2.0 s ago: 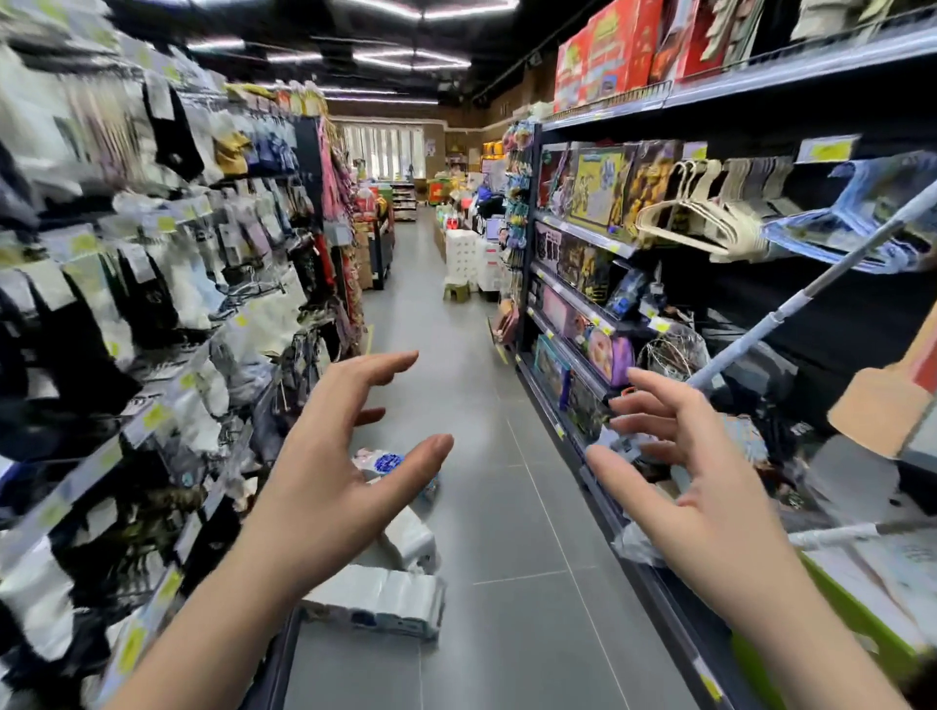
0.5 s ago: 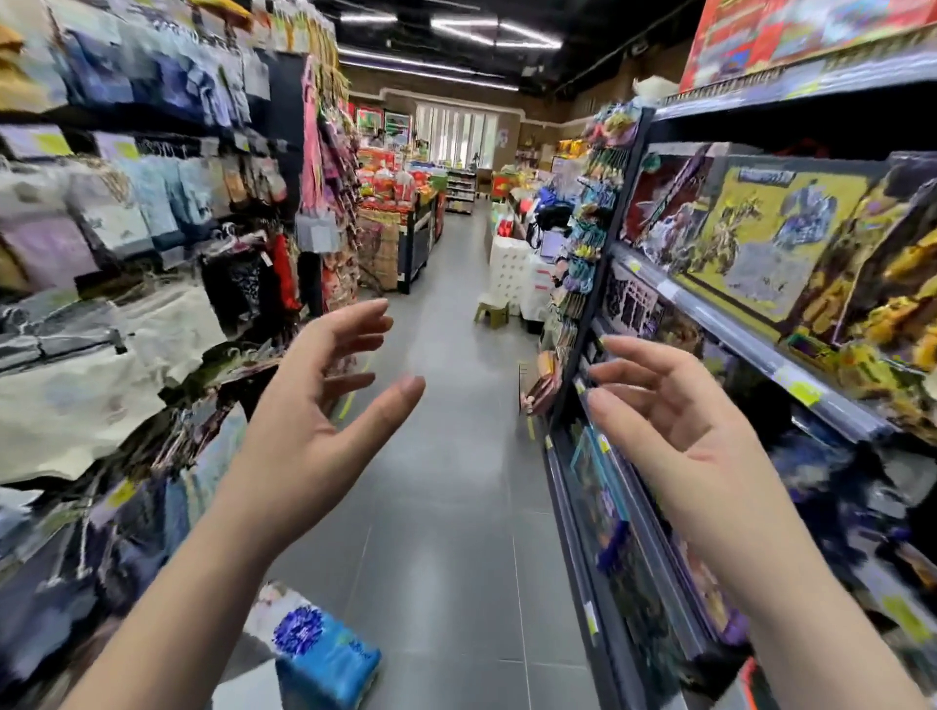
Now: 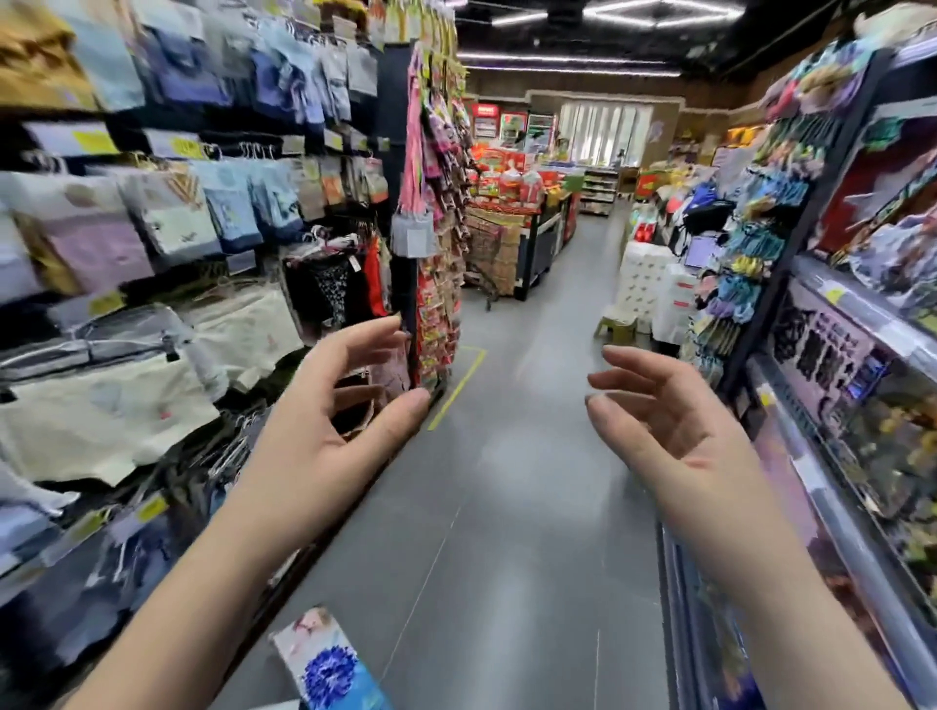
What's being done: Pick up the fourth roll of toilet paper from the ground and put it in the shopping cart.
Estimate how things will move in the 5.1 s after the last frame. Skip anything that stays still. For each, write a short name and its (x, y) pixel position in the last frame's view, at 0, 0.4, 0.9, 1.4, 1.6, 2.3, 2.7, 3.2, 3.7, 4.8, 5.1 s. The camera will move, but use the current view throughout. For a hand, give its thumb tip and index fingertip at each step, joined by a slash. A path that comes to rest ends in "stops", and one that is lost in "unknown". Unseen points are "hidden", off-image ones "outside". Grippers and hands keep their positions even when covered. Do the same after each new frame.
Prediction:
blue and white toilet paper pack: (331, 676) (331, 676) (331, 676) (331, 676) (331, 676) (331, 676) (331, 676) (331, 676) (338, 674) (348, 684) (351, 681)
left hand: (418, 399)/(404, 326) (481, 312)/(457, 275) (368, 261)/(343, 245) (261, 260)/(225, 248) (235, 269)/(192, 261) (230, 356)/(192, 370) (282, 540)/(261, 582) (321, 660)/(314, 704) (349, 707)/outside outside outside
right hand: (606, 413)/(604, 355) (594, 304)/(581, 282) (453, 240)/(442, 224) (312, 229)/(298, 219) (282, 229)/(254, 233) (208, 319)/(166, 326) (242, 489)/(209, 507) (285, 609)/(263, 615) (297, 629)/(275, 633) (301, 646)/(288, 637) (316, 630)/(296, 623)

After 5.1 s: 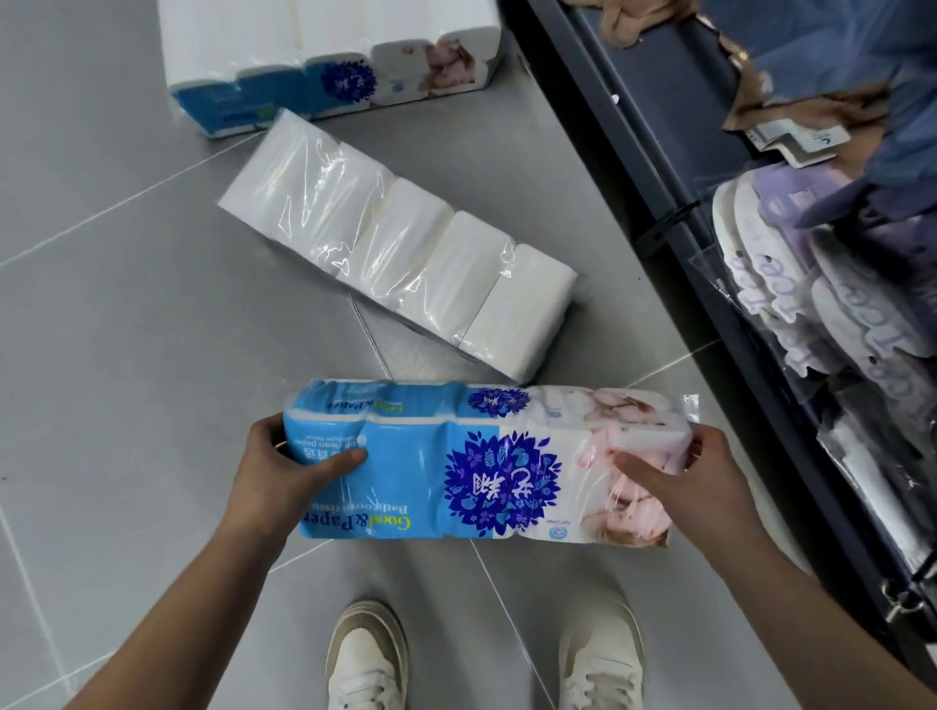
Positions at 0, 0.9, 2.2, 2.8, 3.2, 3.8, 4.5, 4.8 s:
blue and white toilet paper pack: (489, 466) (472, 498) hidden hidden hidden hidden hidden hidden
left hand: (369, 459)/(322, 425) (358, 534)/(313, 398) (108, 596)/(50, 320) unknown
right hand: (614, 462)/(668, 429) (601, 577)/(628, 426) (762, 584)/(733, 316) unknown

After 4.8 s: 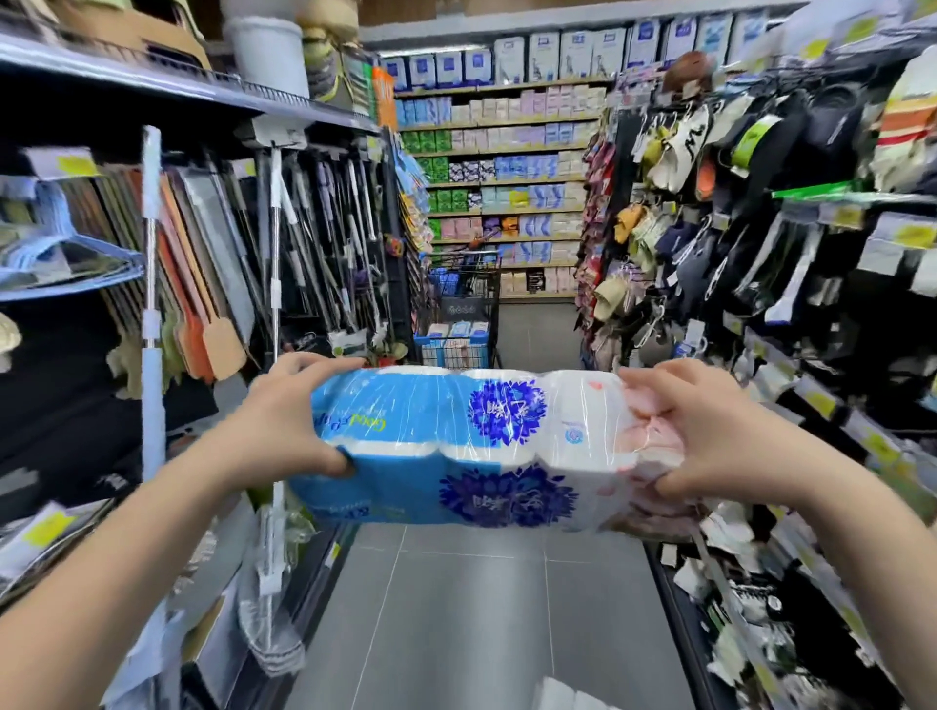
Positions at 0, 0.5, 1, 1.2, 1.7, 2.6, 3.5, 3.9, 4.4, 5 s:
blue and white toilet paper pack: (492, 447) (444, 373) (423, 312) (429, 301) (475, 271) (492, 245) (497, 236) (478, 238) (452, 245) (440, 267)
left hand: (353, 469)/(367, 358) (350, 392)/(359, 323) (355, 325)/(368, 280) (368, 310)/(380, 270) (426, 280)/(434, 247) (458, 254)/(461, 231) (473, 243)/(465, 230) (460, 247)/(446, 234) (442, 256)/(423, 243) (442, 272)/(419, 271)
right hand: (657, 490)/(614, 366) (546, 387)/(521, 321) (494, 327)/(482, 280) (495, 315)/(484, 272) (524, 280)/(517, 251) (528, 250)/(522, 230) (527, 235)/(513, 223) (504, 235)/(487, 226) (476, 240)/(455, 232) (454, 258)/(432, 258)

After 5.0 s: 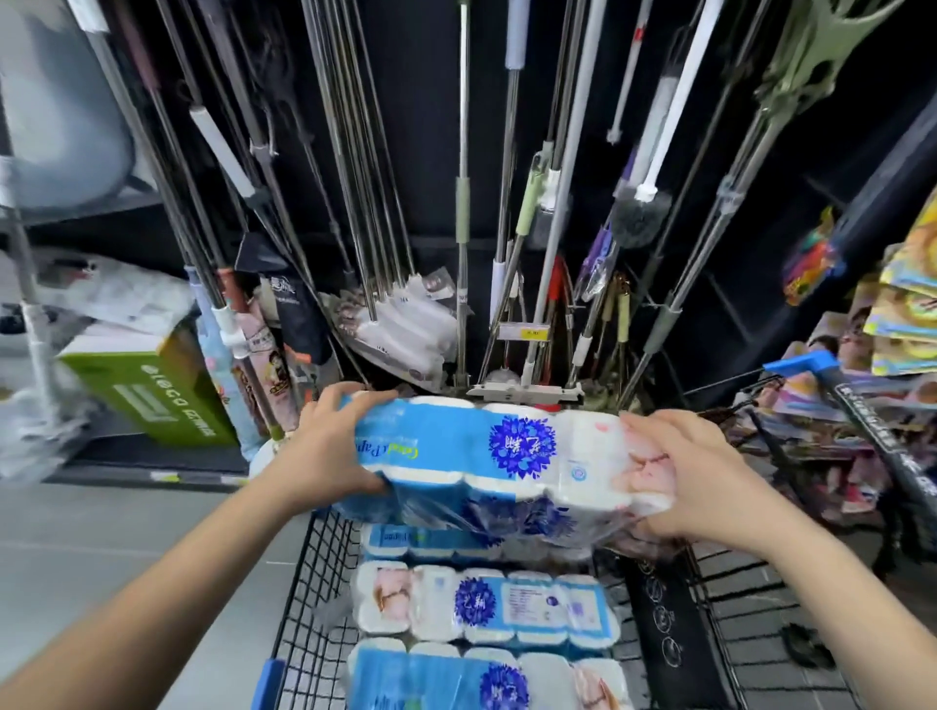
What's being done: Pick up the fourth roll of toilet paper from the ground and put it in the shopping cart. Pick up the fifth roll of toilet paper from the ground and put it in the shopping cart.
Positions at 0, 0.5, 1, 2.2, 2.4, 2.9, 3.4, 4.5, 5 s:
blue and white toilet paper pack: (509, 468) (499, 491) (491, 503) (482, 506) (482, 506) (482, 506) hidden hidden hidden
left hand: (389, 489)/(392, 396) (410, 520)/(407, 439) (412, 529)/(408, 454) (447, 473)/(422, 413) (423, 442)/(386, 389) outside unknown
right hand: (644, 524)/(622, 415) (579, 531)/(585, 443) (569, 530)/(566, 455) (535, 464)/(542, 408) (496, 414)/(501, 359) (46, 399)/(29, 309) unknown

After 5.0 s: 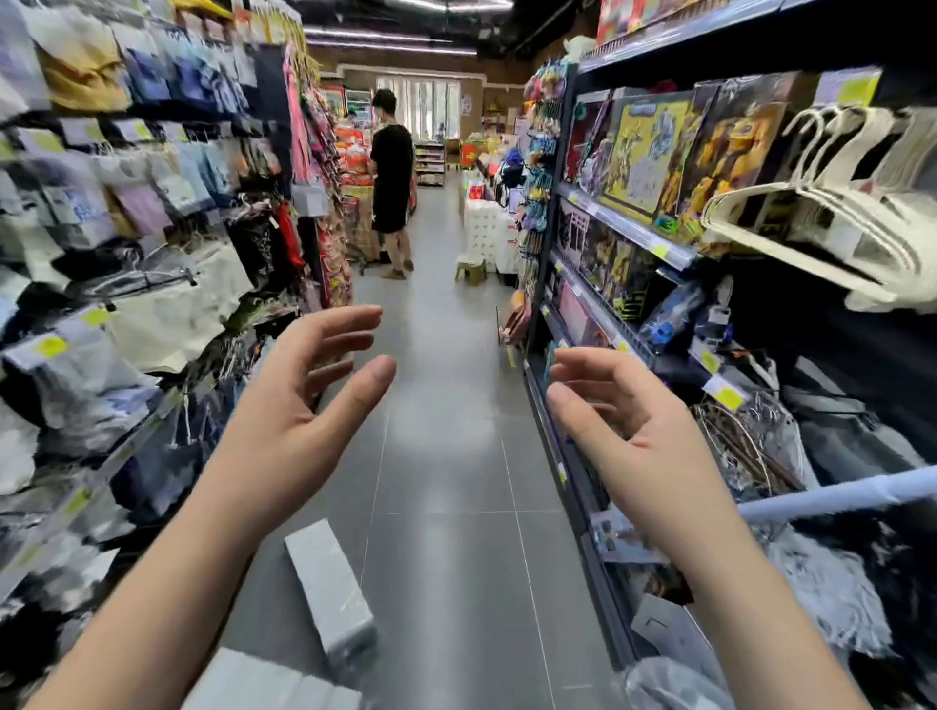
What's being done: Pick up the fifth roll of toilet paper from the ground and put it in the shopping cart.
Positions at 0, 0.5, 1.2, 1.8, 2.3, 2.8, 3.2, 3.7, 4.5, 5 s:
left hand: (385, 367)/(383, 319) (432, 229)/(427, 218) (413, 208)/(395, 199) (303, 193)/(283, 188) (231, 212)/(204, 209) (219, 231)/(195, 232) (243, 292)/(221, 307) (281, 463)/(271, 480) (318, 575)/(311, 601) (326, 601)/(330, 651)
right hand: (552, 393)/(555, 360) (512, 258)/(512, 242) (453, 213)/(451, 204) (343, 198)/(336, 190) (253, 205)/(238, 202) (221, 217)/(202, 217) (229, 286)/(212, 293) (271, 435)/(262, 440) (301, 521)/(293, 523) (303, 540)/(290, 533)

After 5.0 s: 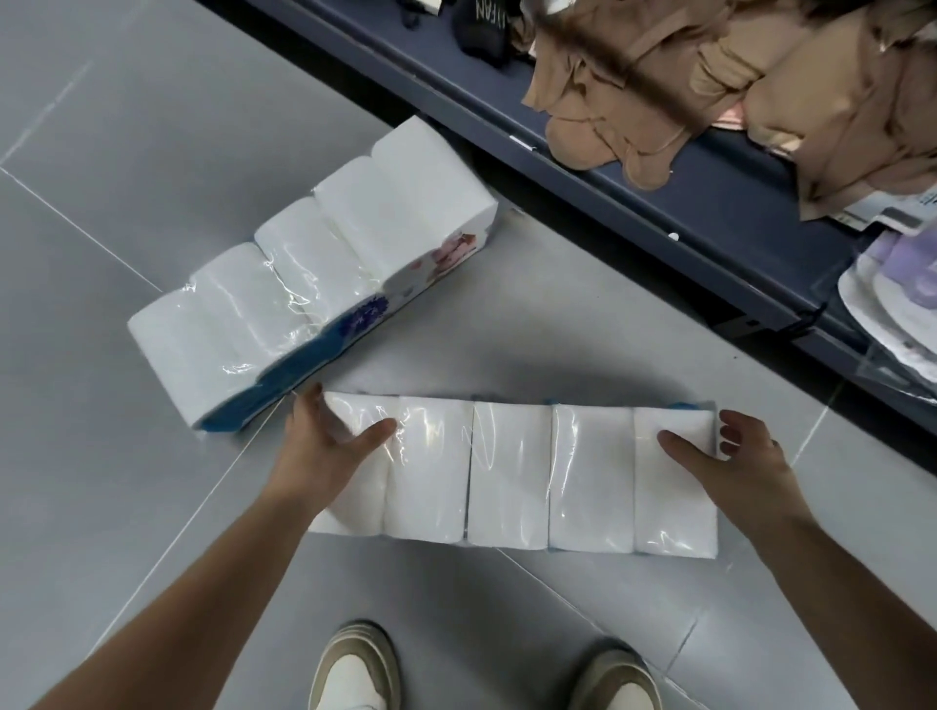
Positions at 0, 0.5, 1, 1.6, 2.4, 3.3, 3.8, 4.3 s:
white-sided toilet paper pack with blue label: (512, 474) (511, 466) (514, 441) (517, 457) (399, 608) hidden hidden hidden
left hand: (404, 420)/(330, 385) (393, 419)/(341, 410) (387, 427)/(325, 372) (377, 494)/(350, 353) (151, 532)/(144, 365) unknown
right hand: (660, 439)/(716, 413) (645, 432)/(690, 428) (664, 440)/(715, 411) (637, 528)/(703, 384) (685, 631)/(729, 390) unknown

